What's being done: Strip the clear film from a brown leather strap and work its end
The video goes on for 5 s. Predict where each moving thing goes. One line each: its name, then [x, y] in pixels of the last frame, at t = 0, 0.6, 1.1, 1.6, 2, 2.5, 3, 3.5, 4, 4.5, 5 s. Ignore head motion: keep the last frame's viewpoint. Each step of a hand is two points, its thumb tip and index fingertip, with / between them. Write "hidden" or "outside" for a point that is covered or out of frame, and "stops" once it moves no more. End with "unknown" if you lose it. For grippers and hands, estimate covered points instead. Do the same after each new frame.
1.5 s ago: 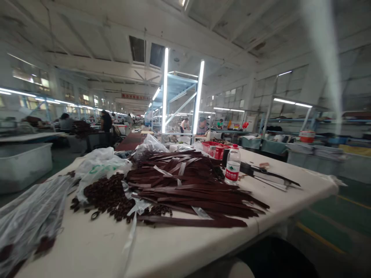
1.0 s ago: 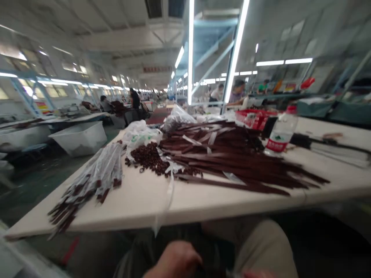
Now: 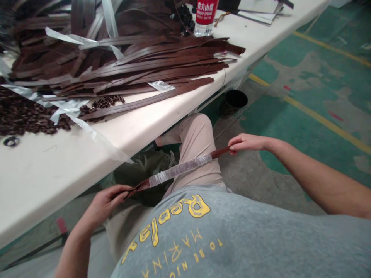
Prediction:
brown leather strap with clear film sleeve: [179, 169] [188, 170] [193, 172] [197, 171] [201, 174] [204, 173] [197, 172] [173, 184] [178, 188] [174, 185] [175, 183]
left hand: [130, 193]/[133, 190] [142, 186]/[144, 186] [145, 186]/[147, 186] [144, 185]/[146, 185] [150, 187]/[151, 190] [150, 189]/[152, 189] [148, 189]/[152, 188] [166, 192]/[168, 182] [165, 200]/[166, 196] [162, 196]/[163, 190] [149, 194]/[150, 190]
right hand: [227, 151]/[229, 154] [221, 163]/[219, 164] [220, 170]/[220, 171] [217, 163]/[220, 166] [217, 168]/[212, 167] [215, 167]/[214, 167] [216, 163]/[216, 166] [169, 183]/[179, 189] [181, 184]/[196, 187] [177, 183]/[187, 187] [183, 184]/[188, 186]

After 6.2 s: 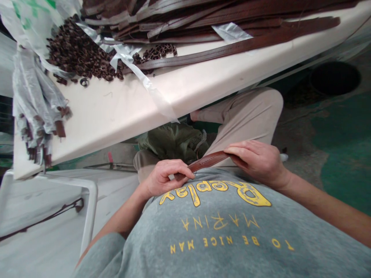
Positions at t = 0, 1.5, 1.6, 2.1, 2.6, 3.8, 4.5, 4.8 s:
brown leather strap with clear film sleeve: [213, 159] [206, 163] [210, 162] [210, 155] [209, 161] [209, 169] [215, 165] [216, 164]
left hand: [189, 179]/[194, 181] [179, 167]/[181, 166] [177, 164]/[179, 164] [177, 149]/[179, 141] [182, 154]/[185, 150] [195, 162]/[194, 171] [195, 175]/[194, 174] [197, 175]/[198, 174]
right hand: [231, 154]/[226, 151] [212, 166]/[208, 163] [220, 168]/[218, 171] [219, 160]/[221, 167] [221, 161]/[221, 162] [212, 165]/[220, 173] [223, 163]/[223, 166] [225, 161]/[224, 165]

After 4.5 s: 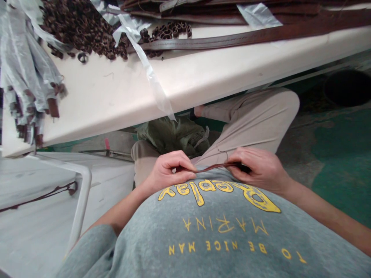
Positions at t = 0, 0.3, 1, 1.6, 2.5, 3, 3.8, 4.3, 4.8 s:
brown leather strap with clear film sleeve: [219, 165] [220, 165] [220, 163] [230, 165] [215, 149] [218, 148] [209, 149] stops
left hand: [196, 173]/[195, 173] [198, 174]/[199, 173] [198, 153]/[193, 163] [196, 151]/[190, 160] [204, 146]/[200, 155] [192, 137]/[206, 144] [203, 146]/[201, 135] [204, 150]/[204, 141] [204, 148]/[208, 143]
right hand: [228, 164]/[226, 167] [230, 162]/[228, 166] [228, 165]/[234, 169] [242, 171]/[246, 177] [208, 154]/[207, 149] [215, 150]/[214, 151] [205, 151]/[206, 153] stops

